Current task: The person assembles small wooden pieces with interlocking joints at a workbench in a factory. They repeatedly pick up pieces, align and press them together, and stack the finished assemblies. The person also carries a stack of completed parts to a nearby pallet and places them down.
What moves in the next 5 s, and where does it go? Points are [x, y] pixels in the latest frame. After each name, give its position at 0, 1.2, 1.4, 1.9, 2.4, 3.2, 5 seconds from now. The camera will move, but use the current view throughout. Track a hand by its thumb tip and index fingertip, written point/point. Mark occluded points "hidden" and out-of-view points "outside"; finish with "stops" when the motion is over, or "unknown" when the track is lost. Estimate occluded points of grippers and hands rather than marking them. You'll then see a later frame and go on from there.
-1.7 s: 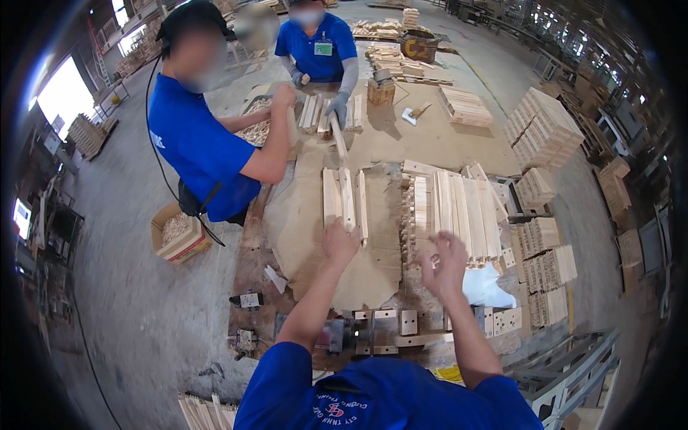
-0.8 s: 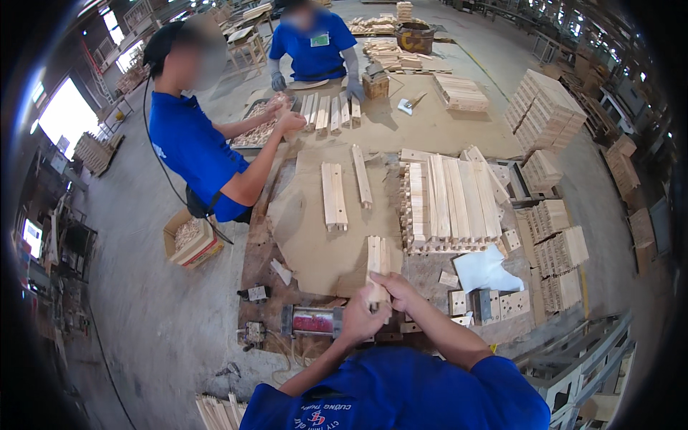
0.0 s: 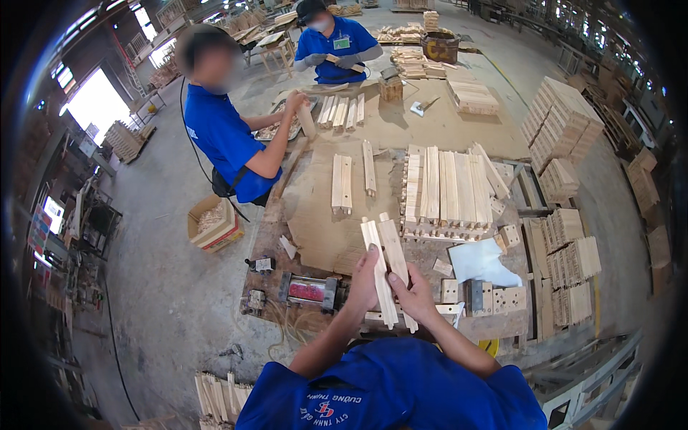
bunch of wooden slats with dowel ends: [388, 271] [391, 275] [378, 265] [384, 269] [398, 294] [410, 297] [427, 292]
left hand: [372, 247]/[385, 248] [394, 264]/[390, 256] [386, 263]/[381, 260] [399, 275]/[390, 270] [292, 309]/[292, 306] [242, 304]/[245, 309] [245, 299]/[240, 306]
right hand: [391, 277]/[393, 269] [394, 286]/[395, 269] [396, 298]/[400, 263] [410, 295]/[407, 266] [422, 305]/[414, 284] [427, 292]/[428, 276] [413, 312]/[417, 286]

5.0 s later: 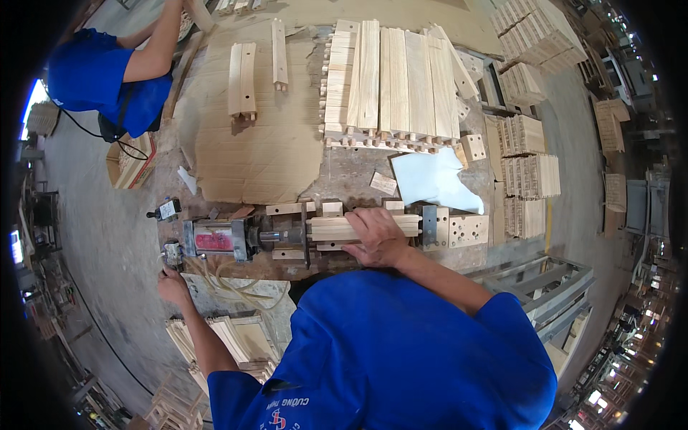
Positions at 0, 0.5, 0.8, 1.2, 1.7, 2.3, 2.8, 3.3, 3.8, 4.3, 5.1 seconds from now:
bunch of wooden slats with dowel ends: [363, 227] [358, 229] [354, 221] [343, 214] [339, 141] [342, 68] [350, 60] [349, 61] [348, 59] [341, 64] [344, 57]
left hand: [163, 260]/[163, 267] [160, 268]/[168, 268] [163, 269]/[169, 272] [200, 232]/[190, 219] [318, 208]/[318, 191] [339, 84]/[337, 86] [343, 68]/[334, 71] [347, 77]/[332, 61] [351, 96]/[331, 61] [354, 107]/[336, 78] [349, 102]/[325, 69]
right hand: [348, 248]/[349, 215] [355, 241]/[350, 213] [356, 232]/[352, 204] [350, 221]/[329, 198] [330, 204]/[305, 182] [350, 118]/[368, 79] [353, 118]/[370, 80] [368, 101]/[374, 71] [364, 26]/[376, 13] [352, 25]/[354, 20] [369, 144]/[369, 84]

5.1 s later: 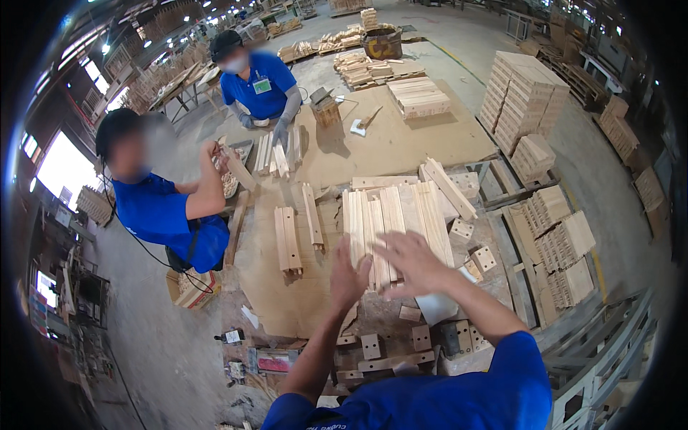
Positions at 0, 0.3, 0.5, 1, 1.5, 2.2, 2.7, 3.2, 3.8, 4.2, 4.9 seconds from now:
left hand: [368, 258]/[346, 235] [371, 247]/[348, 226] [367, 247]/[343, 226] [365, 247]/[344, 227] [361, 238]/[351, 216] [352, 255]/[343, 240] [337, 316]/[325, 292] [398, 386]/[398, 370] outside outside [555, 371]/[552, 356]
right hand: [385, 290]/[378, 244] [392, 294]/[388, 260] [390, 291]/[386, 260] [391, 288]/[388, 261] [380, 278]/[383, 260] [434, 380]/[438, 370] [395, 426]/[405, 414] outside/[433, 424] outside outside [554, 392]/[554, 389]

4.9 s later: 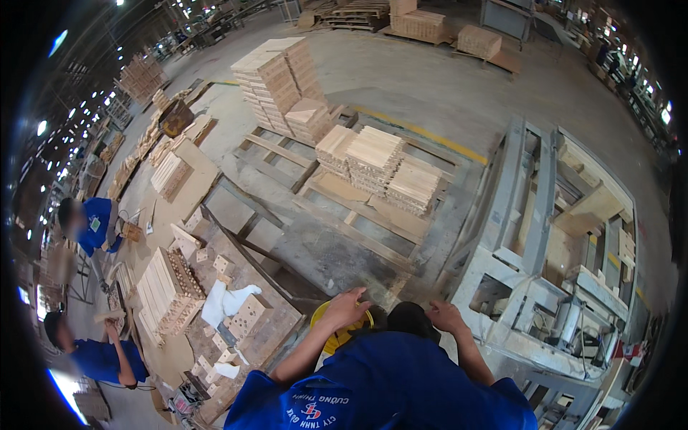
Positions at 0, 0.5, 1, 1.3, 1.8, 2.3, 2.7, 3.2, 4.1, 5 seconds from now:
square stack of wooden slats: [169, 291] [169, 291] [169, 291] [169, 291] [169, 291] [169, 291] [169, 291] [177, 297] [182, 299] [176, 297]
left hand: [371, 303]/[363, 289] [351, 287]/[343, 281] [322, 228]/[313, 229] [316, 241]/[308, 246] [255, 234]/[258, 235] [199, 331]/[199, 328] [193, 328]/[195, 321] [194, 331]/[194, 323] [197, 330]/[193, 322] [192, 333]/[186, 324]
right hand: [425, 311]/[431, 304] [395, 281]/[397, 274] [379, 215]/[383, 212] [354, 207]/[354, 204] [293, 214]/[295, 216] [196, 214]/[201, 221] [153, 226]/[161, 236] [156, 261]/[163, 269] [161, 275]/[171, 280] [153, 274]/[166, 279]

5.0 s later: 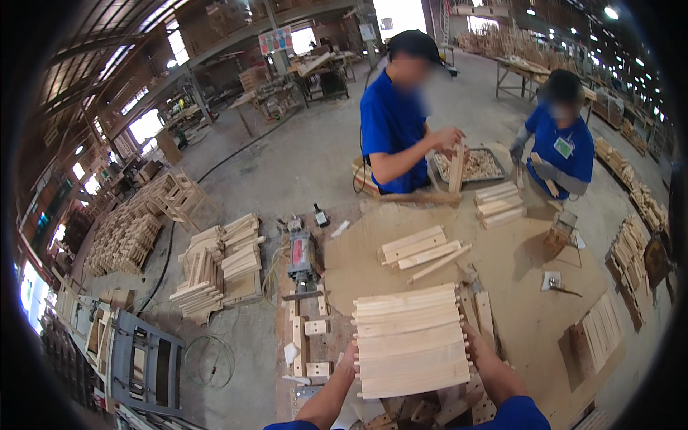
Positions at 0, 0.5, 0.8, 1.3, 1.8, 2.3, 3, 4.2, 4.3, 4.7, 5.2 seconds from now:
square stack of wooden slats: [410, 341] [411, 342] [413, 366] [437, 420] outside outside hidden hidden hidden hidden hidden
left hand: [360, 332]/[374, 331] [362, 339]/[375, 340] [361, 357]/[373, 360] [383, 388]/[391, 395] outside outside outside unknown
right hand: [459, 319]/[448, 328] [461, 326]/[452, 331] [475, 356]/[464, 354] outside unknown

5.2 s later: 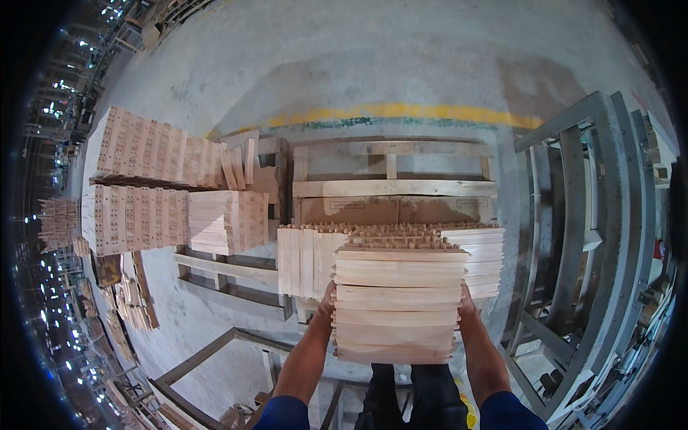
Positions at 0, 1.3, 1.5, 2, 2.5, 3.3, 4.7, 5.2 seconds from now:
left hand: [348, 282]/[355, 279] [344, 277]/[348, 270] [347, 276]/[348, 270] [339, 278]/[348, 269] [328, 267]/[344, 275] [324, 276]/[345, 282] [328, 289]/[346, 290] [303, 322]/[326, 319]
right hand: [452, 279]/[444, 282] [448, 282]/[443, 284] [449, 287]/[442, 282] [448, 284]/[442, 279] [454, 279]/[442, 277] [452, 274]/[447, 272] [453, 281]/[436, 282] [493, 229]/[485, 220]

